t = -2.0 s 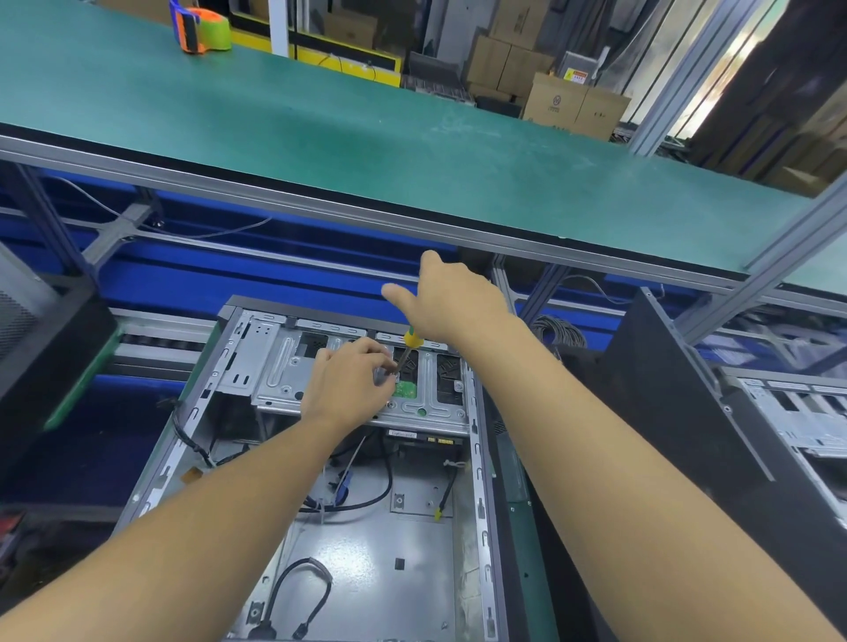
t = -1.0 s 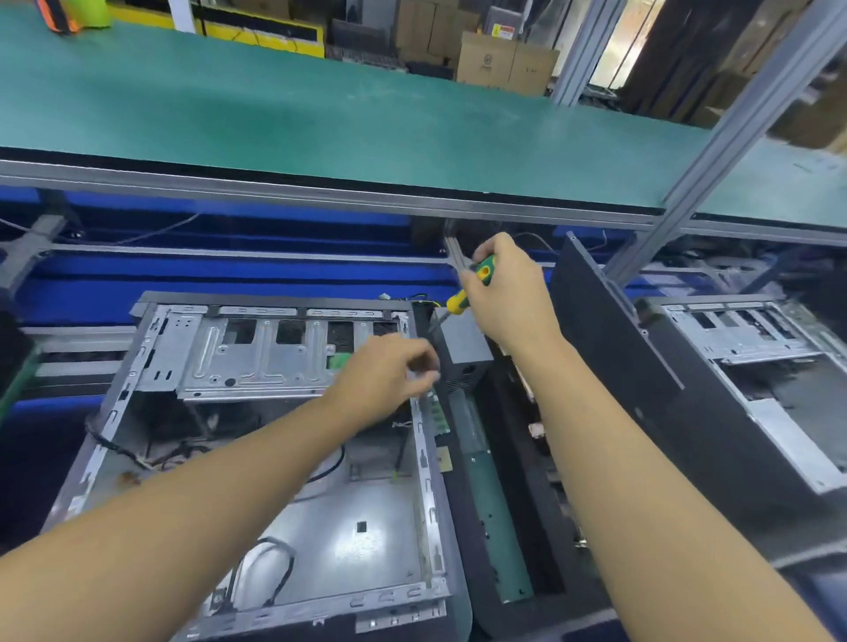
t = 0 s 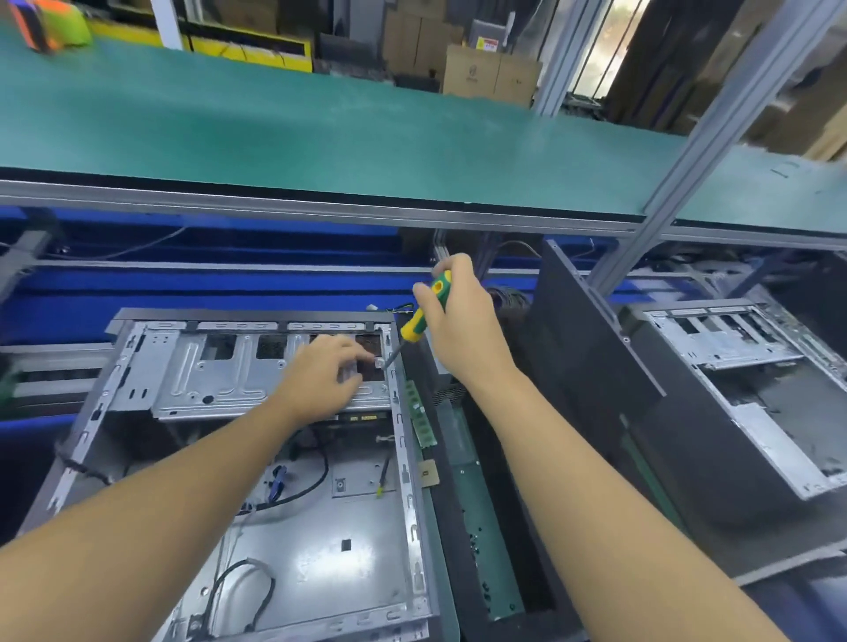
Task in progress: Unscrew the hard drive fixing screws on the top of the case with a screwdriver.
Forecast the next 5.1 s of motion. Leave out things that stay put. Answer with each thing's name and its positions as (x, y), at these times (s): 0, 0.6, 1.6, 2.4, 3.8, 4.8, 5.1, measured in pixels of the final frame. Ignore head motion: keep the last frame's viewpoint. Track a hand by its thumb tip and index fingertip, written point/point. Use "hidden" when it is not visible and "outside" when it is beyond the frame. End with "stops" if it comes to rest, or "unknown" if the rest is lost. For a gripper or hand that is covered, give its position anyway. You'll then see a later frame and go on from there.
green and yellow screwdriver: (417, 324) (402, 338) (395, 348) (385, 347) (398, 347) (401, 347) (382, 341)
left hand: (358, 375)/(375, 362) (377, 382)/(386, 376) (377, 381)/(385, 374) stops
right hand: (422, 282)/(434, 279) (398, 295)/(411, 291) (372, 297)/(422, 300) (389, 331)/(377, 326) (401, 304)/(406, 295) (389, 303)/(408, 298) (391, 317)/(359, 312)

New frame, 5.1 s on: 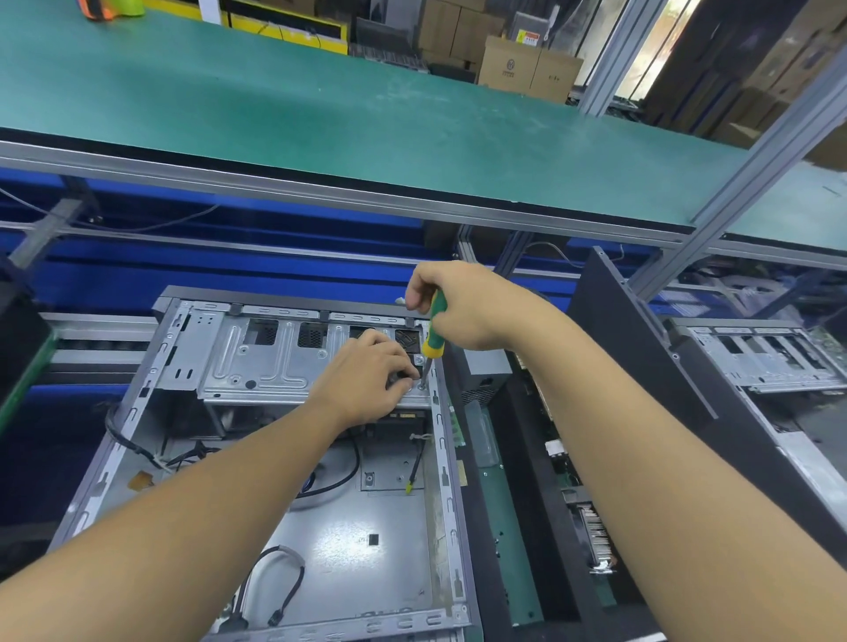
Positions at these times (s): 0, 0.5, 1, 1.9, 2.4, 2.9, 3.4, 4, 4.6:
green and yellow screwdriver: (434, 340) (443, 344) (439, 346) (444, 345) (445, 350) (449, 349) (499, 290) (537, 356) (404, 306)
left hand: (414, 377)/(418, 373) (414, 378)/(418, 373) (416, 377)/(419, 373) (415, 377)/(419, 373) (423, 386)/(423, 378) (426, 378)/(417, 382) (442, 369)/(443, 369) (532, 452)/(536, 455) (338, 371)/(348, 361)
right hand: (446, 316)/(414, 309) (435, 312)/(425, 305) (428, 318)/(436, 302) (432, 302)/(442, 294) (426, 283)/(452, 282) (439, 296)/(463, 290) (502, 246)/(513, 236) (531, 319)/(550, 314) (412, 255)/(430, 261)

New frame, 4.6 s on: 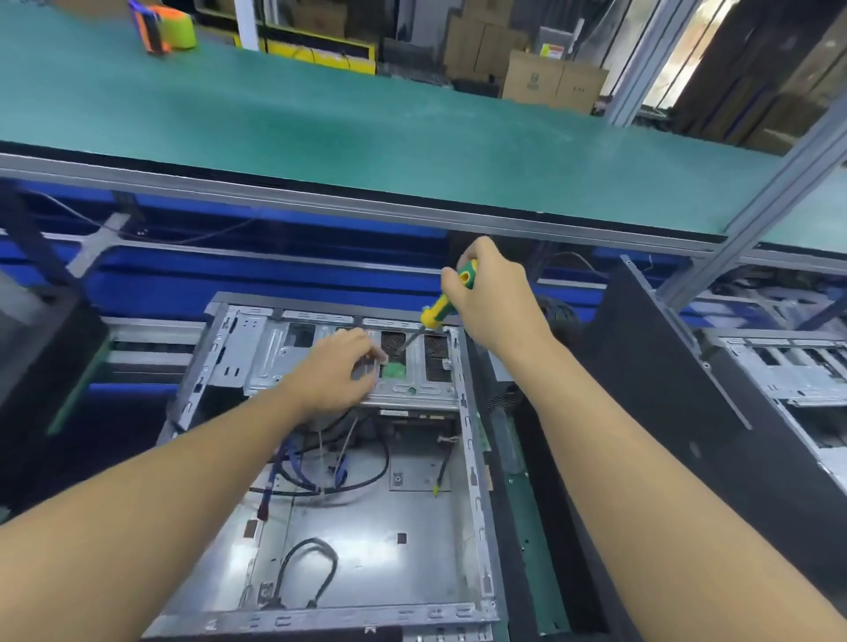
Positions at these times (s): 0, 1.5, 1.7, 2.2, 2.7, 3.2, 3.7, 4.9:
green and yellow screwdriver: (437, 311) (397, 342) (400, 341) (397, 338) (394, 345) (390, 348) (392, 351) (389, 356)
left hand: (372, 374)/(381, 364) (379, 380)/(383, 376) (380, 379)/(385, 374) (380, 377)/(384, 374) (379, 377)/(384, 374) (384, 382)/(384, 377) (387, 388)/(385, 378) (388, 390)/(384, 385)
right hand: (446, 264)/(462, 269) (386, 306)/(405, 294) (385, 303)/(412, 288) (382, 300)/(409, 287) (371, 310)/(399, 294) (360, 305)/(386, 292) (373, 310)/(388, 293) (380, 306)/(394, 292)

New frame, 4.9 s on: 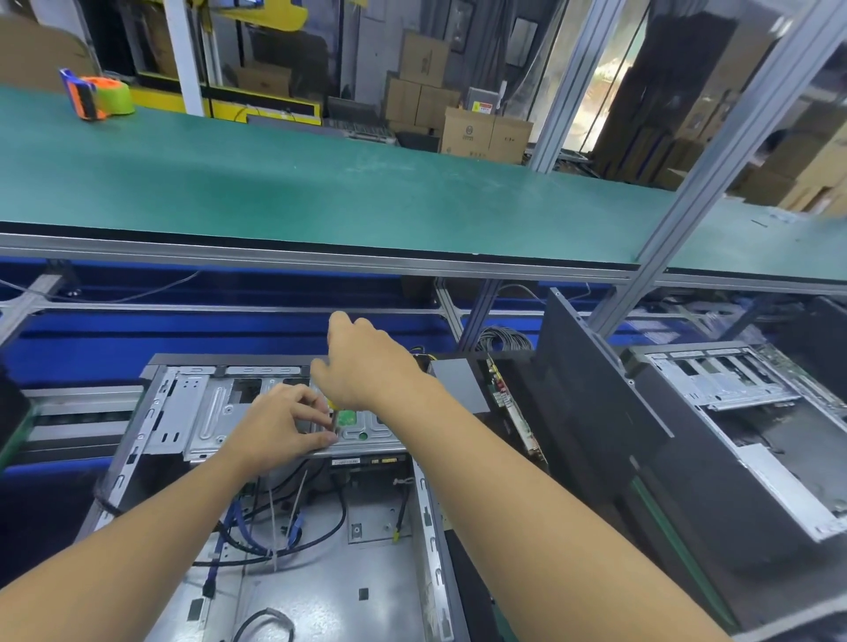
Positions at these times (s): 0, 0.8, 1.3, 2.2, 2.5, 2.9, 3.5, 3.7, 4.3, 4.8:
right hand: (320, 357)/(334, 341) (327, 378)/(332, 355) (313, 375)/(330, 350) (323, 358)/(334, 341) (307, 352)/(337, 332) (306, 351)/(337, 332) (324, 347)/(349, 339) (329, 378)/(340, 353) (325, 389)/(330, 354) (324, 374)/(332, 347)

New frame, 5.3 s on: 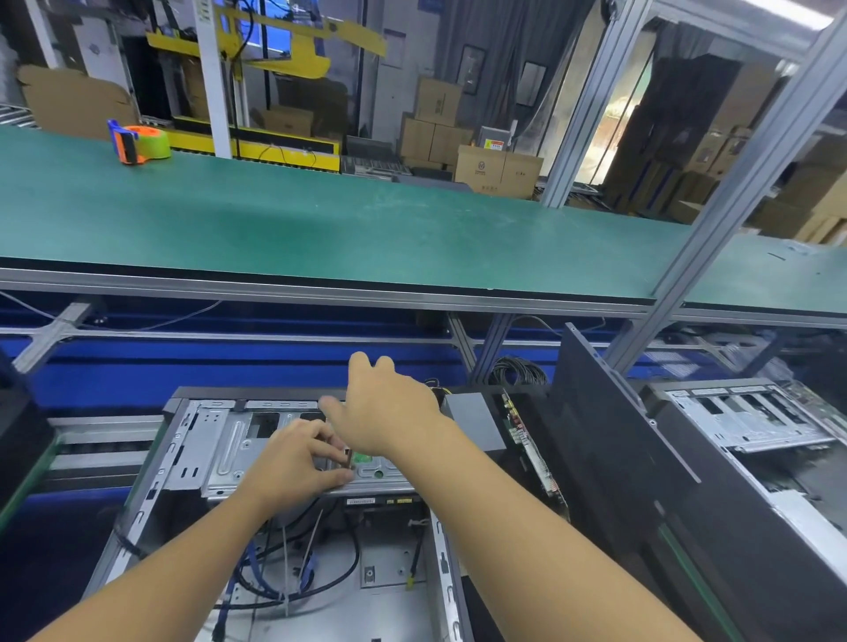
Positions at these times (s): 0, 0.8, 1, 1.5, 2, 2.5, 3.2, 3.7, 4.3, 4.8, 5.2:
green and yellow screwdriver: (352, 450) (353, 450) (355, 449) (354, 439) (362, 433) (418, 404) (547, 434) (494, 406) (446, 399) stops
left hand: (357, 474)/(350, 472) (357, 475)/(351, 471) (356, 476)/(351, 471) (355, 476)/(350, 473) (347, 473)/(351, 472) (359, 467)/(349, 475) (541, 567)/(550, 549) (383, 440)/(397, 423) (416, 444)/(414, 433) stops
right hand: (331, 397)/(358, 378) (349, 418)/(349, 390) (337, 388)/(364, 375) (341, 389)/(367, 373) (368, 395)/(368, 378) (419, 375)/(427, 366) (542, 407)/(552, 392) (495, 358)/(511, 371) (447, 366)/(461, 366) (441, 366)/(459, 364) (438, 364)/(457, 363)

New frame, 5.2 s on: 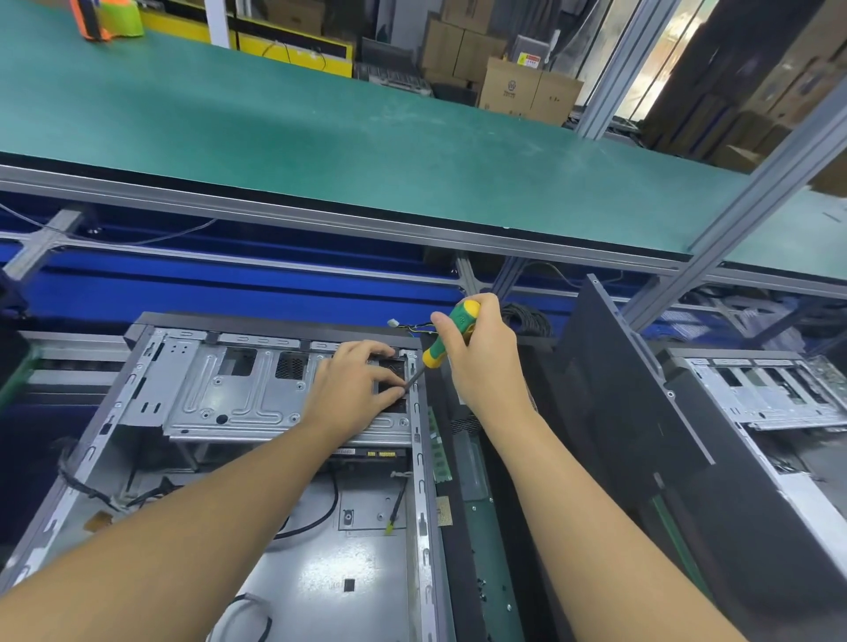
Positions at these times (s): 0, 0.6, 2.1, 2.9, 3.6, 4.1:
left hand: (405, 389)/(404, 386) (381, 384)/(400, 389) (396, 397)/(396, 391) stops
right hand: (436, 311)/(458, 311) (426, 317)/(431, 312) (424, 316)/(425, 309) (426, 318)/(418, 283) (432, 334)/(421, 319) (432, 329)/(423, 319)

